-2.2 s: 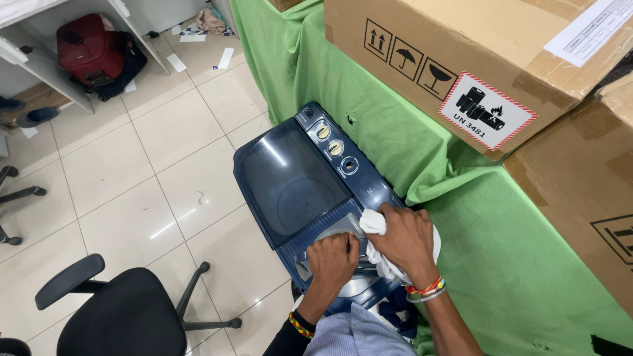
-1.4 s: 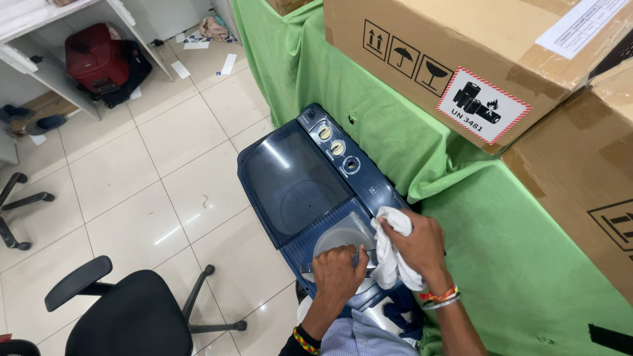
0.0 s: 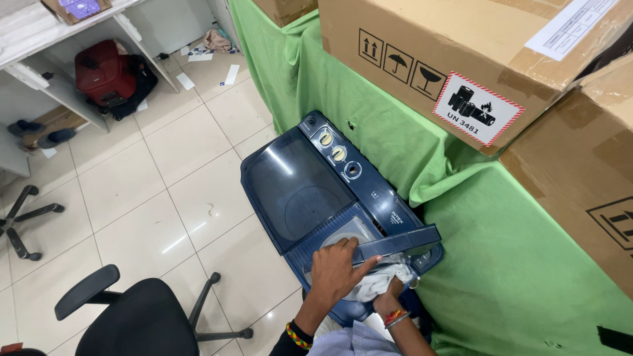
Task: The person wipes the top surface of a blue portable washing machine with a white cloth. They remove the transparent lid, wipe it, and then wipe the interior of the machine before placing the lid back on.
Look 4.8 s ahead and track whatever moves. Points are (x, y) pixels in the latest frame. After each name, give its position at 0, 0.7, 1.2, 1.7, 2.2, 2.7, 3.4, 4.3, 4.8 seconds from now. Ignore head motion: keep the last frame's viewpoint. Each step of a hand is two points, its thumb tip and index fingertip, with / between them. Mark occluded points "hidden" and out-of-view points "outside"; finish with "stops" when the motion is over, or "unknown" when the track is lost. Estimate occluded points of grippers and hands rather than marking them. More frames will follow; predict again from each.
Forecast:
white cloth: (378, 282) (368, 296) (461, 312) (431, 305) (399, 293) (388, 291) (352, 248) (350, 252) (351, 247)
transparent blue washer lid: (376, 251) (372, 256) (366, 277) (336, 254) (334, 246) (337, 249) (344, 249) stops
left hand: (381, 259)/(354, 249) (380, 265)/(354, 251) (372, 287)/(346, 280) (340, 280)/(320, 282) (312, 273)/(305, 271) (307, 279)/(287, 264) (326, 290)/(290, 251) stops
right hand: (392, 257)/(384, 258) (344, 280)/(335, 276) (388, 285)/(382, 267) (393, 282)/(389, 253) (380, 275)/(383, 245) (390, 265)/(394, 250) (348, 275)/(345, 242) (347, 250)/(350, 241) (336, 254)/(333, 243)

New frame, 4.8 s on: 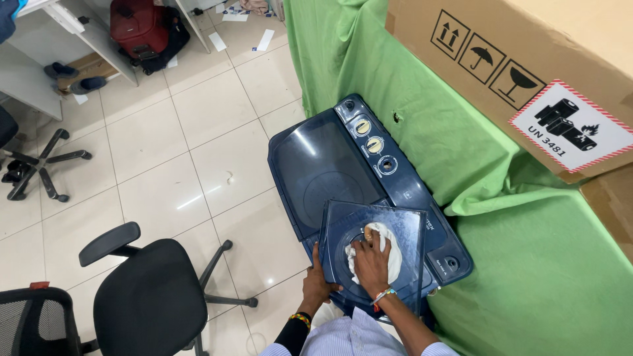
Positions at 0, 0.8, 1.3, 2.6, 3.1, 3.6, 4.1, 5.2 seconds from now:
white cloth: (376, 252) (392, 259) (360, 262) (341, 261) (361, 286) (370, 263) (444, 312) (422, 277)
transparent blue washer lid: (372, 253) (380, 260) (376, 261) (369, 253) (371, 258) (357, 251) (352, 264) (430, 272)
left hand: (341, 291)/(314, 242) (339, 293)/(321, 242) (339, 292)/(318, 243) (327, 268)/(313, 245) (328, 272)/(314, 252) (323, 273)/(307, 252) (308, 286)/(296, 262) (363, 307)/(375, 293)
right hand: (359, 257)/(356, 245) (381, 281)/(381, 257) (354, 280)/(348, 254) (327, 277)/(322, 254) (389, 311)/(375, 292) (388, 258)/(392, 241) (458, 298)/(457, 287) (454, 259)/(436, 255)

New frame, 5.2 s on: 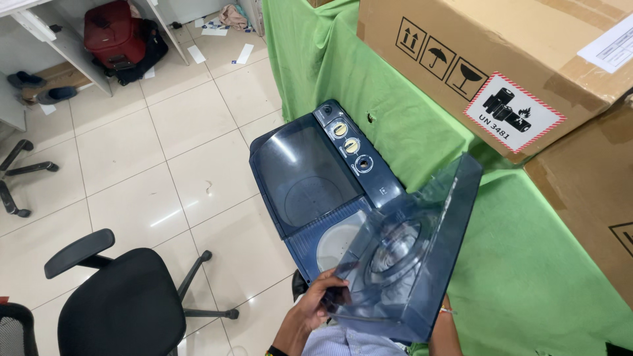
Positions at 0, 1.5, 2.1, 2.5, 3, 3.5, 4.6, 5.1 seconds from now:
white cloth: (398, 262) (400, 325) (391, 319) (394, 314) (392, 312) (398, 306) (347, 271) (351, 256)
transparent blue washer lid: (404, 252) (346, 271) (348, 263) (348, 258) (350, 257) (348, 256) stops
left hand: (344, 281)/(354, 270) (303, 279)/(283, 269) (309, 262)/(295, 254) (311, 252)/(282, 248) (314, 249)/(289, 242) (310, 249)/(277, 243) (339, 264)/(340, 257) (327, 269)/(320, 253)
right hand: (425, 243)/(409, 240) (397, 296)/(396, 297) (389, 289)/(396, 292) (392, 286)/(395, 290) (392, 284)/(396, 286) (397, 275)/(403, 275) (336, 271)/(347, 234) (362, 254)/(361, 234)

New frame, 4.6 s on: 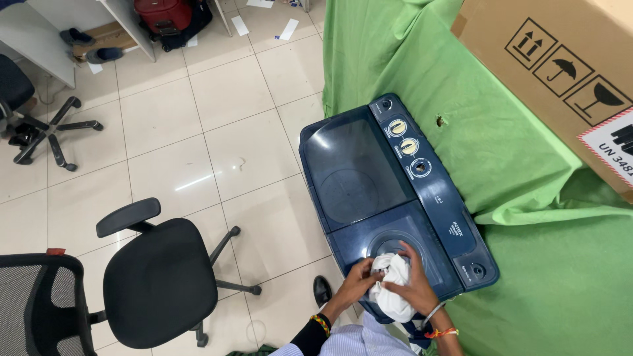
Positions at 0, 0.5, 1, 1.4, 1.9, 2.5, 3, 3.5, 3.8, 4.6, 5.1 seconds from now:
white cloth: (393, 285) (397, 268) (402, 282) (406, 272) (405, 271) (406, 269) (423, 302) (429, 281) (405, 259) (411, 293) (423, 291)
left hand: (384, 275)/(384, 266) (370, 278)/(365, 260) (367, 274)/(361, 265) (367, 274)/(359, 266) (369, 273)/(361, 265) (368, 272)/(360, 262) (367, 272)/(359, 266) (364, 271)/(356, 266) (366, 272)/(354, 262) (391, 279)/(373, 261) (389, 274)/(373, 263)
right hand: (384, 284)/(398, 247) (409, 268)/(410, 246) (401, 277)/(402, 264) (410, 259)/(409, 247) (400, 258)/(399, 248) (389, 256)/(385, 245) (404, 302)/(402, 292) (415, 263)/(412, 256) (378, 250)/(377, 235) (413, 309)/(418, 273) (425, 300)/(435, 274)

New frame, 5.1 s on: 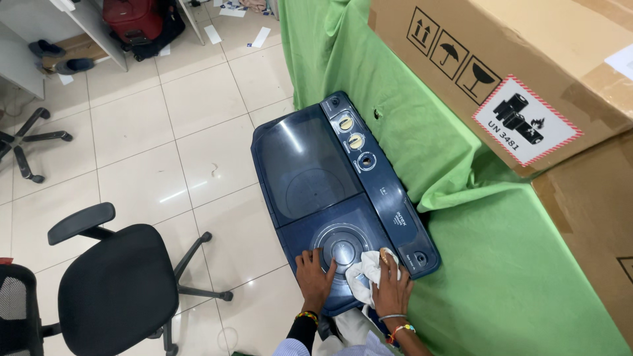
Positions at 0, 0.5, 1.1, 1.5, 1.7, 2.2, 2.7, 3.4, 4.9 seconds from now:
white cloth: (371, 275) (357, 246) (345, 261) (377, 268) (377, 262) (363, 285) (368, 282) (379, 266) (367, 200)
left hand: (335, 259)/(321, 249) (325, 252)/(319, 252) (322, 253)/(310, 240) (330, 253)/(316, 243) (334, 258)/(321, 246) (327, 270)/(320, 250) (355, 296)/(343, 251) (360, 271)/(364, 257) (351, 243)/(338, 228)
right hand: (374, 284)/(382, 258) (350, 245)/(349, 226) (337, 276)/(331, 253) (375, 276)/(381, 253) (374, 268)/(385, 249) (358, 297)/(376, 279) (371, 275)/(386, 256) (384, 263)/(381, 247) (364, 216)/(360, 195)

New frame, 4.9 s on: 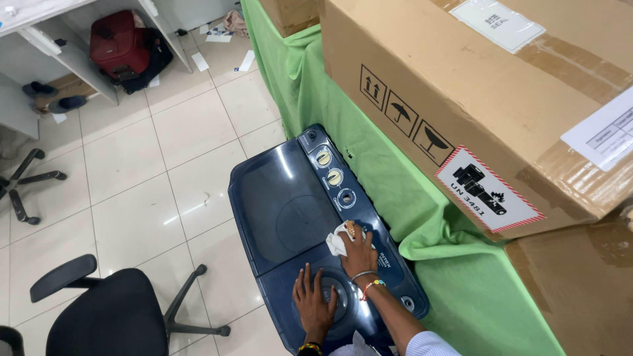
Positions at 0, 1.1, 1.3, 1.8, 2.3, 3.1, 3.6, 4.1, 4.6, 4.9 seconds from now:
white cloth: (346, 240) (324, 268) (324, 274) (326, 317) (352, 316) (287, 279) (268, 310) (262, 300) (304, 349) (345, 340)
left hand: (332, 287)/(319, 271) (315, 284)/(310, 268) (306, 285)/(302, 269) (297, 282)/(303, 276) (312, 301)/(310, 283) (268, 308)/(263, 298) (277, 326)/(256, 319) (263, 320)/(252, 310) outside/(283, 350) outside/(323, 335)
right hand: (344, 258)/(339, 235) (321, 288)/(317, 272) (312, 289)/(311, 278) (322, 333)/(314, 324) (350, 334)/(344, 314) (280, 299)/(276, 279) (273, 327)/(257, 319) (263, 319)/(250, 313) outside/(290, 352) outside/(333, 332)

